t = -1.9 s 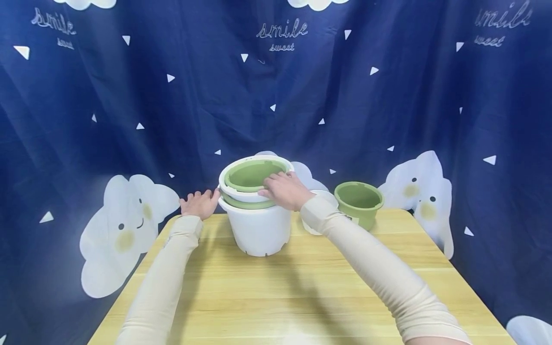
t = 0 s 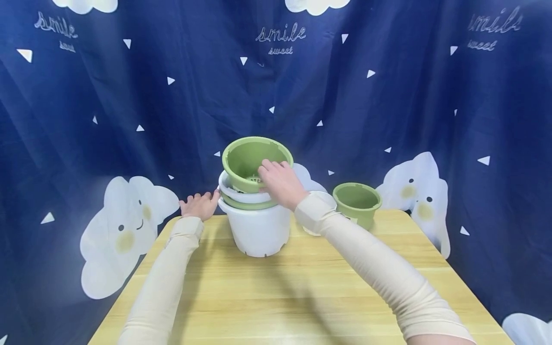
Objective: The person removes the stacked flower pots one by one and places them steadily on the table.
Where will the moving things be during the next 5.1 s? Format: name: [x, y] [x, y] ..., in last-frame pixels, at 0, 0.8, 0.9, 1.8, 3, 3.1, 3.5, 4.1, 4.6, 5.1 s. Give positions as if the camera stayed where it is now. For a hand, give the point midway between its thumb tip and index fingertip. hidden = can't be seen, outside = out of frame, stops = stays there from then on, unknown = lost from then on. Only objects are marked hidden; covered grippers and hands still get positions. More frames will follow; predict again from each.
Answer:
medium green flower pot: [257, 167] [258, 168] [258, 168] [258, 162] [272, 146] [277, 144] [313, 146] [336, 157] [357, 180] [376, 196]
right hand: [259, 185] [265, 174] [266, 172] [272, 162] [288, 151] [292, 149] [320, 150] [343, 162] [363, 185] [382, 202]

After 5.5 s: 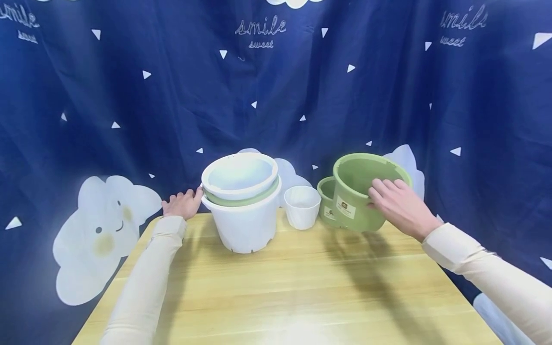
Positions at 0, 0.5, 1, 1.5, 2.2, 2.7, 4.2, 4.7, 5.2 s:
medium green flower pot: [367, 193] [373, 198] [376, 205] [369, 220] [365, 232] [363, 231] [357, 232] stops
right hand: [371, 201] [377, 210] [381, 217] [372, 229] [365, 239] [364, 243] [326, 202] [296, 188] [266, 190]

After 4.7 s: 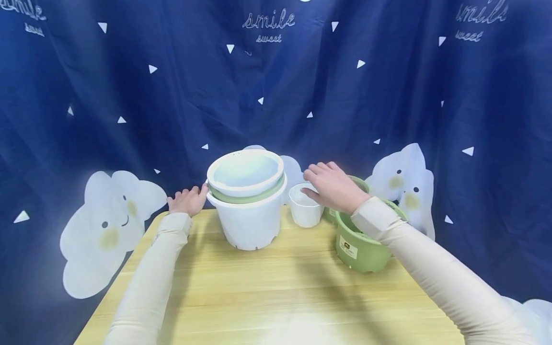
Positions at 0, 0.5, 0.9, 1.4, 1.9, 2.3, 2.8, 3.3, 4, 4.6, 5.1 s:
medium white flower pot: [246, 175] [246, 175] [246, 175] [246, 175] [245, 175] [244, 173] [245, 174] [247, 170] [247, 170] [247, 166] [252, 150]
right hand: [304, 186] [273, 188] [258, 195] [254, 196] [255, 197] [255, 193] [255, 192] [254, 191] [254, 189] [255, 174] [261, 152]

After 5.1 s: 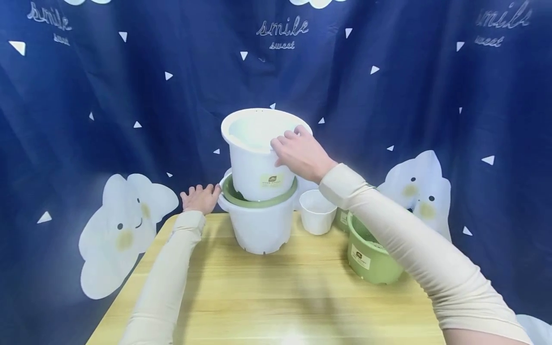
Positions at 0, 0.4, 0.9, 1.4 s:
medium white flower pot: [265, 154] [285, 144] [313, 152] [326, 169]
right hand: [275, 156] [294, 147] [326, 158] [342, 179]

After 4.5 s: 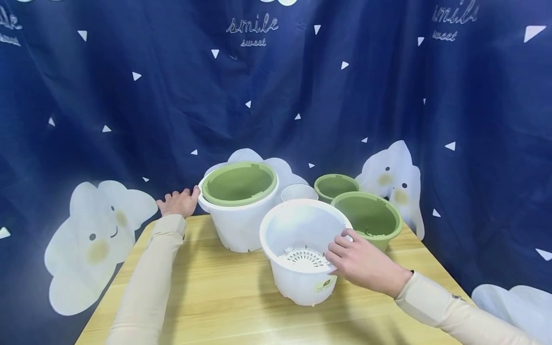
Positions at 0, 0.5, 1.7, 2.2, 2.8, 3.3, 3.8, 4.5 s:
large green flower pot: [240, 185] [240, 185] [240, 185] [238, 184] [238, 184] [237, 180] [237, 177] [245, 153]
right hand: [330, 266] [321, 257] [271, 171] [242, 197] [242, 210] [238, 202] [242, 189] [251, 159]

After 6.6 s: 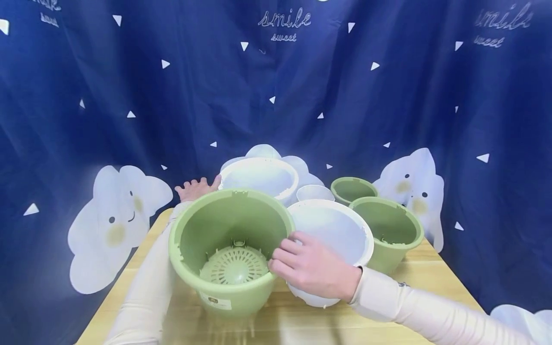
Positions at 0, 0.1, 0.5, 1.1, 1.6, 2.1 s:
large green flower pot: [232, 253] [231, 263] [235, 277] [233, 266] stops
right hand: [275, 265] [275, 272] [272, 291] [262, 283] [256, 280] [254, 275]

